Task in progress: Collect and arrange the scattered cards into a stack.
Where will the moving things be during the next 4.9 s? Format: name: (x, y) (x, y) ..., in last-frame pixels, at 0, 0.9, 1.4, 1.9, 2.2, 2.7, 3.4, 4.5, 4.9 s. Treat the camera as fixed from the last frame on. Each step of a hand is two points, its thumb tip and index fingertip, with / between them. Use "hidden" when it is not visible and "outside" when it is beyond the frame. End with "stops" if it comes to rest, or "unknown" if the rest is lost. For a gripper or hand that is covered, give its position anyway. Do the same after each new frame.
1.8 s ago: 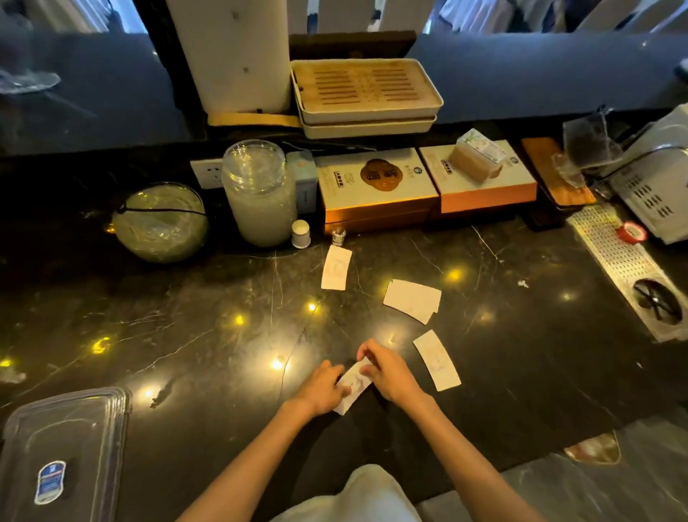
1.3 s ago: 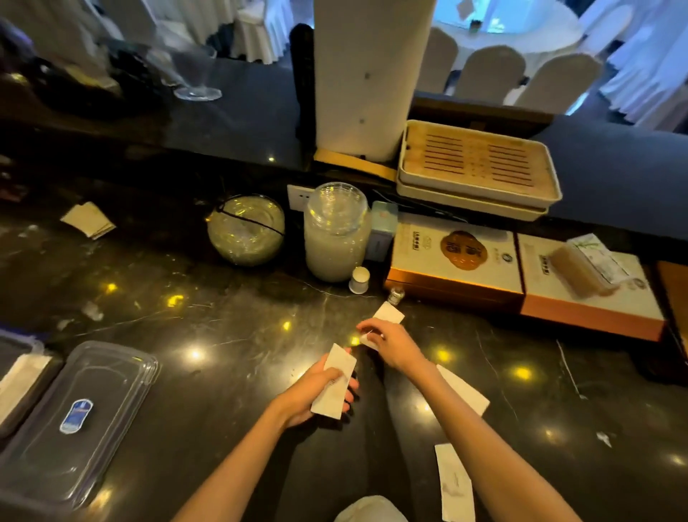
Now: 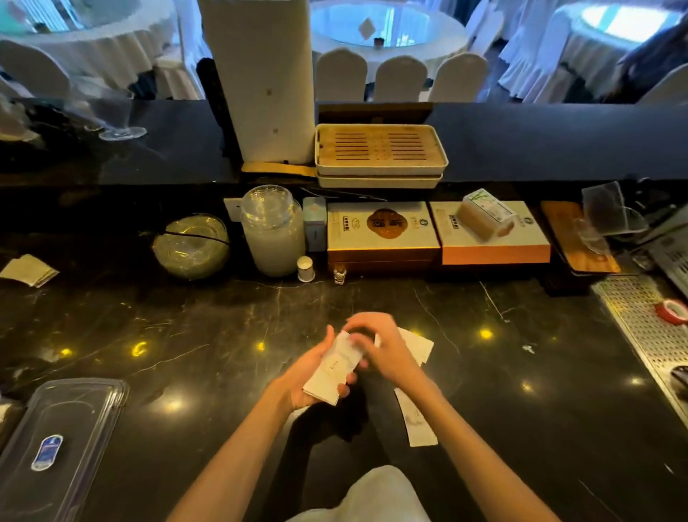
stack of white cards: (327, 379) (321, 401) (317, 370) (301, 384) (286, 393) (240, 417) outside outside outside
white card: (416, 419) (351, 375) (322, 358) hidden hidden hidden hidden hidden hidden
small pile of white cards: (414, 346) (414, 346) (414, 346) (396, 352) (393, 366) (319, 347) (213, 469) hidden hidden
left hand: (334, 327)/(364, 347) (333, 341)/(368, 379) (320, 328)/(342, 333) (305, 349)/(320, 353) (292, 360)/(308, 359) (246, 375)/(272, 386) (166, 463)/(218, 511) outside outside
right hand: (352, 334)/(342, 332) (355, 358)/(353, 351) (386, 292)/(380, 285) (406, 362)/(417, 346) (395, 380)/(396, 374) (310, 372)/(315, 348) (179, 515)/(180, 460) outside outside

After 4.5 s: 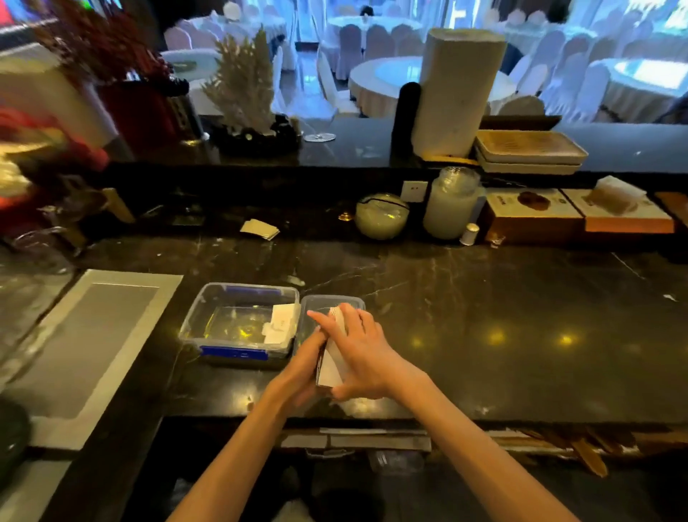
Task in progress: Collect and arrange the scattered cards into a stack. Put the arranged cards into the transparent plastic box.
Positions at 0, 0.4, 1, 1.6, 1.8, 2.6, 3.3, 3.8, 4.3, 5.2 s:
stack of white cards: (332, 350) (253, 283) (241, 235) (261, 251) (258, 241) (266, 233) (280, 220) (275, 217) (275, 222) (238, 252)
left hand: (338, 325)/(348, 319) (256, 279)/(253, 266) (241, 242)/(246, 237) (249, 252)/(253, 248) (248, 241)/(247, 229) (258, 230)/(253, 225) (271, 225)/(271, 209) (268, 220)/(265, 205) (268, 228)/(269, 218) (247, 261)/(240, 255)
right hand: (327, 390)/(312, 308) (250, 265)/(288, 239) (238, 238)/(239, 226) (265, 254)/(267, 251) (267, 248)/(270, 240) (274, 236)/(282, 232) (285, 232)/(288, 212) (281, 234)/(282, 210) (284, 227)/(283, 215) (243, 226)/(241, 246)

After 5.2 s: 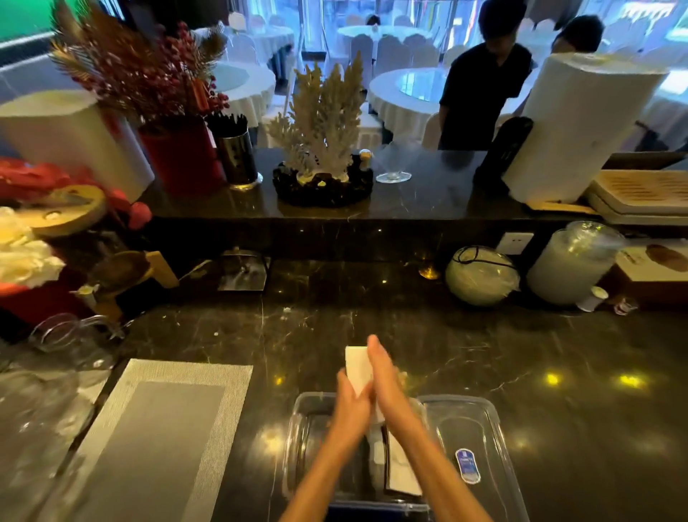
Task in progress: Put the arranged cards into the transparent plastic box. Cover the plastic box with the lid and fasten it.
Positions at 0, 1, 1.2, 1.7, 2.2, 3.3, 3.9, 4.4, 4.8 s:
stack of white cards: (358, 368) (325, 441) (330, 433) (321, 412) (331, 449) (324, 449) (308, 448) (320, 447) (320, 447)
left hand: (371, 382)/(354, 368) (336, 437)/(354, 427) (336, 426)/(357, 431) (329, 421)/(326, 413) (293, 434)/(300, 438) (291, 469)/(291, 426) (295, 465)/(295, 425) (299, 456)/(286, 421) (395, 394)/(398, 377)
right hand: (373, 340)/(356, 355) (326, 390)/(319, 380) (323, 393)/(322, 376) (333, 369)/(346, 360) (345, 428)/(346, 422) (329, 445)/(337, 423) (323, 447)/(316, 437) (337, 434)/(329, 430) (471, 467)/(461, 463)

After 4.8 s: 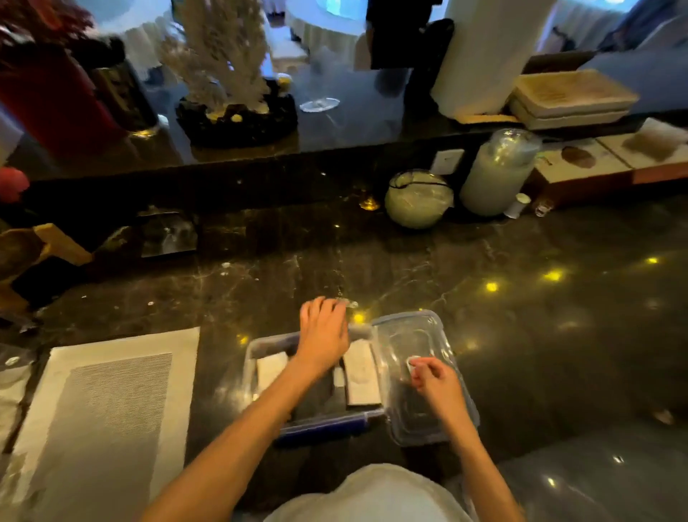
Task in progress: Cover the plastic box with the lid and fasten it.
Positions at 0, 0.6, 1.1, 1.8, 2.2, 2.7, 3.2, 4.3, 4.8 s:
transparent lid with blue sticker: (417, 371) (423, 372) (389, 345) (316, 375) (326, 373) stops
left hand: (344, 321)/(346, 305) (394, 321)/(390, 321) (328, 312)/(328, 303) (252, 392)/(243, 385) (265, 389)/(255, 382) (266, 392)/(255, 379) (311, 378)/(299, 317) (319, 355)/(330, 328) (322, 350)/(326, 313)
right hand: (419, 368)/(410, 367) (461, 449)/(460, 440) (444, 378)/(444, 354) (371, 361)/(376, 331) (382, 359)/(386, 330) (383, 359)/(387, 329) (341, 404)/(332, 336) (344, 403)/(335, 338) (338, 398)/(335, 336)

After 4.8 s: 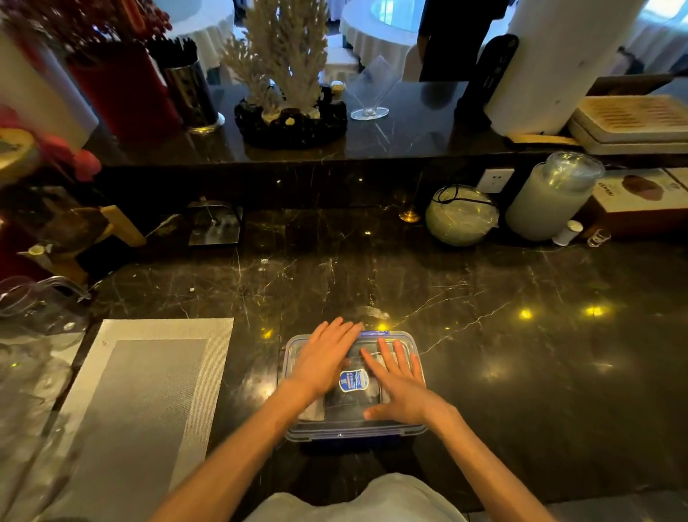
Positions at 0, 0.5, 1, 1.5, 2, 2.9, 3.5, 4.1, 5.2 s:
transparent plastic box with blue latches: (354, 390) (354, 390) (354, 390) (354, 390) (354, 390) (351, 382) (343, 319) (331, 236) (328, 209)
transparent lid with blue sticker: (354, 381) (353, 380) (353, 382) (354, 381) (353, 383) (351, 373) (343, 313) (331, 231) (328, 203)
left hand: (350, 358)/(359, 321) (332, 465)/(332, 404) (331, 449)/(334, 406) (333, 442)/(335, 405) (290, 414)/(279, 382) (337, 427)/(324, 384) (334, 368)/(320, 328) (320, 279)/(312, 241) (319, 237)/(309, 210)
right hand: (362, 409)/(365, 345) (372, 492)/(372, 411) (370, 443)/(373, 401) (370, 439)/(373, 401) (424, 400)/(429, 373) (380, 424)/(392, 379) (368, 353)/(379, 320) (349, 259)/(362, 237) (345, 230)/(354, 210)

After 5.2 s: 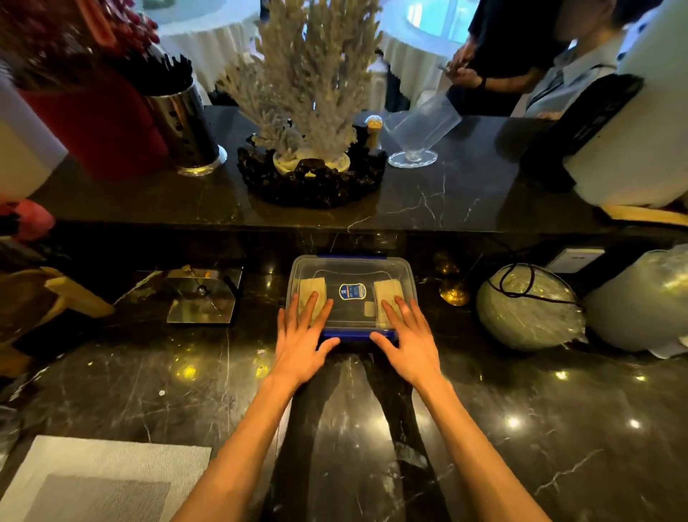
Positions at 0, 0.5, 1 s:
transparent plastic box with blue latches: (353, 300) (352, 303) (353, 320)
transparent lid with blue sticker: (353, 292) (352, 294) (353, 308)
left hand: (337, 337)/(326, 297) (315, 330)/(303, 299) (297, 349)/(299, 355)
right hand: (374, 332)/(387, 299) (400, 322)/(421, 307) (428, 341)/(415, 348)

